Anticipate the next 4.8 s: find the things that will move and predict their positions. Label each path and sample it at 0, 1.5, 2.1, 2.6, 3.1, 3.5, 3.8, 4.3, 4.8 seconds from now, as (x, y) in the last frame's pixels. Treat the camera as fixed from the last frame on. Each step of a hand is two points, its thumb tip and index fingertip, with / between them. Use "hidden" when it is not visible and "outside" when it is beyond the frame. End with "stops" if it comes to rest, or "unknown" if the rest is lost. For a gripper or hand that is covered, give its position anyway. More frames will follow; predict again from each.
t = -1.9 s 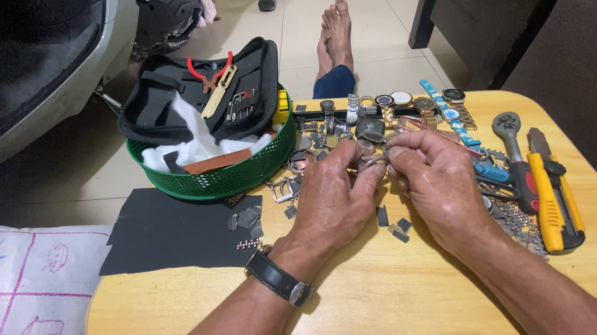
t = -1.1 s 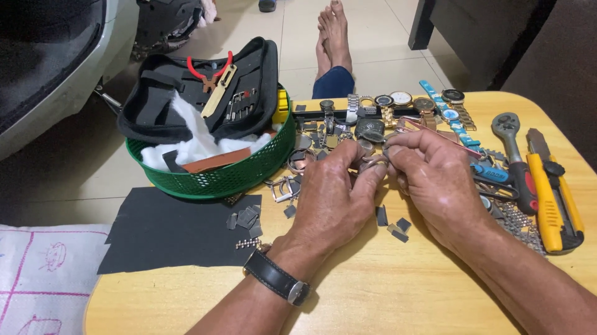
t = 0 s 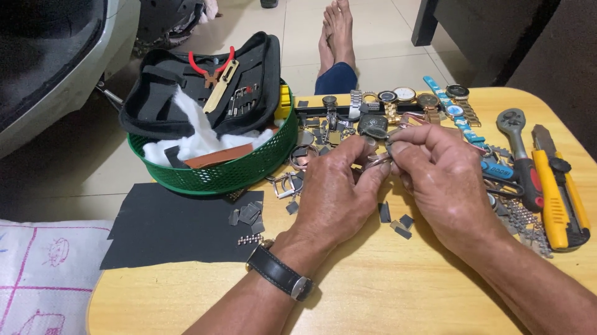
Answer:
metal watch case: (374, 161) (374, 163) (371, 163) (371, 161) (361, 153) (360, 156) (356, 159) stops
small piece of sandpaper: (389, 148) (383, 150) (376, 156) (385, 150) (387, 138) (398, 132) (387, 142) (382, 145) (378, 142)
left hand: (383, 169)/(378, 173) (384, 171)/(378, 173) (375, 172)/(377, 170) (379, 170)/(372, 173) (371, 157)/(368, 161) (366, 151)/(380, 143) (377, 148)/(383, 151) (373, 149)/(375, 159) (375, 153)/(377, 163)
right hand: (396, 151)/(390, 143) (393, 150)/(389, 144) (389, 158)/(383, 148) (401, 147)/(396, 138) (394, 147)/(394, 136) (409, 136)/(401, 135) (404, 142)/(389, 148) (390, 155)/(386, 152) (388, 153)/(384, 150)

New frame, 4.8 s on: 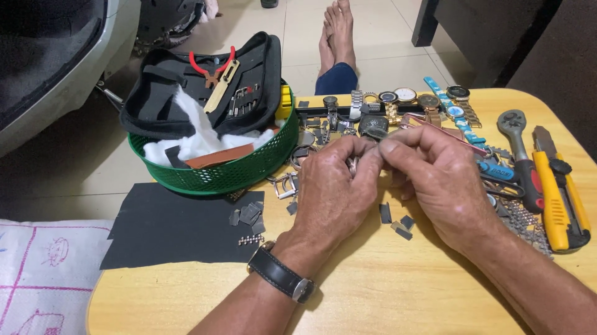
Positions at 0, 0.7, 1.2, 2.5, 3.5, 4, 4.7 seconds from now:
metal watch case: (354, 163) (352, 163) (349, 160) (355, 163) (371, 162) (372, 163) (373, 167)
left hand: (375, 154)/(378, 163) (369, 154)/(375, 164) (367, 151)/(374, 163) (381, 150)/(384, 163) (376, 170)/(380, 168) (379, 170)/(383, 169) (380, 174)/(382, 173)
right hand: (389, 154)/(384, 151) (389, 158)/(384, 144) (390, 158)/(386, 142) (397, 144)/(388, 140) (393, 152)/(387, 144) stops

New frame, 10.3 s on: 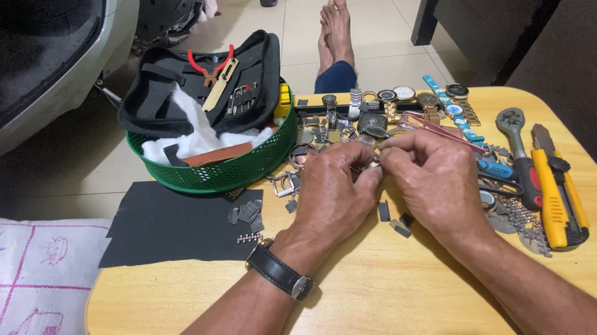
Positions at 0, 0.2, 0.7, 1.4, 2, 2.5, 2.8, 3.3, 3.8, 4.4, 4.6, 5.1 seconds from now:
small piece of sandpaper: (378, 153) (377, 154) (377, 153) (376, 154) (390, 141) (377, 160) (376, 162) (379, 163) (379, 165) (377, 164) (376, 166) (382, 164)
right hand: (390, 156)/(385, 151) (389, 160)/(384, 156) (391, 157)/(385, 153) (389, 158)/(383, 153) (400, 149)/(394, 140) (385, 165)/(381, 160) (384, 162)/(383, 155) (388, 164)/(386, 159) (387, 168)/(386, 161) (386, 167)/(387, 161) (385, 168)/(383, 163) (395, 161)/(396, 154)

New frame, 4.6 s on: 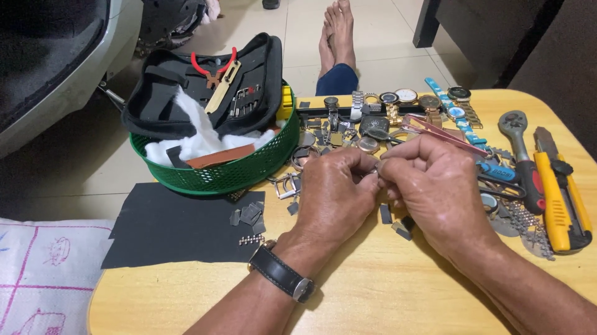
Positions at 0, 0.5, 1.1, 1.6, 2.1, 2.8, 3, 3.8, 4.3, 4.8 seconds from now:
metal watch case: (373, 171) (378, 172) (382, 171) (383, 173) (385, 171) (385, 167) (384, 170) stops
small piece of sandpaper: (377, 167) (384, 165) (388, 164) (388, 164) (389, 163) (407, 147) (388, 162) stops
left hand: (376, 180)/(379, 179) (377, 182)/(383, 182) (388, 186)/(388, 183) stops
right hand: (386, 169)/(384, 164) (396, 162)/(397, 155) (398, 165)/(397, 159) (396, 166)/(396, 157) (396, 163)/(397, 154) (417, 147)/(422, 139) (395, 165)/(399, 155) (394, 160)/(399, 155) (394, 159)/(402, 156) (398, 160)/(406, 157)

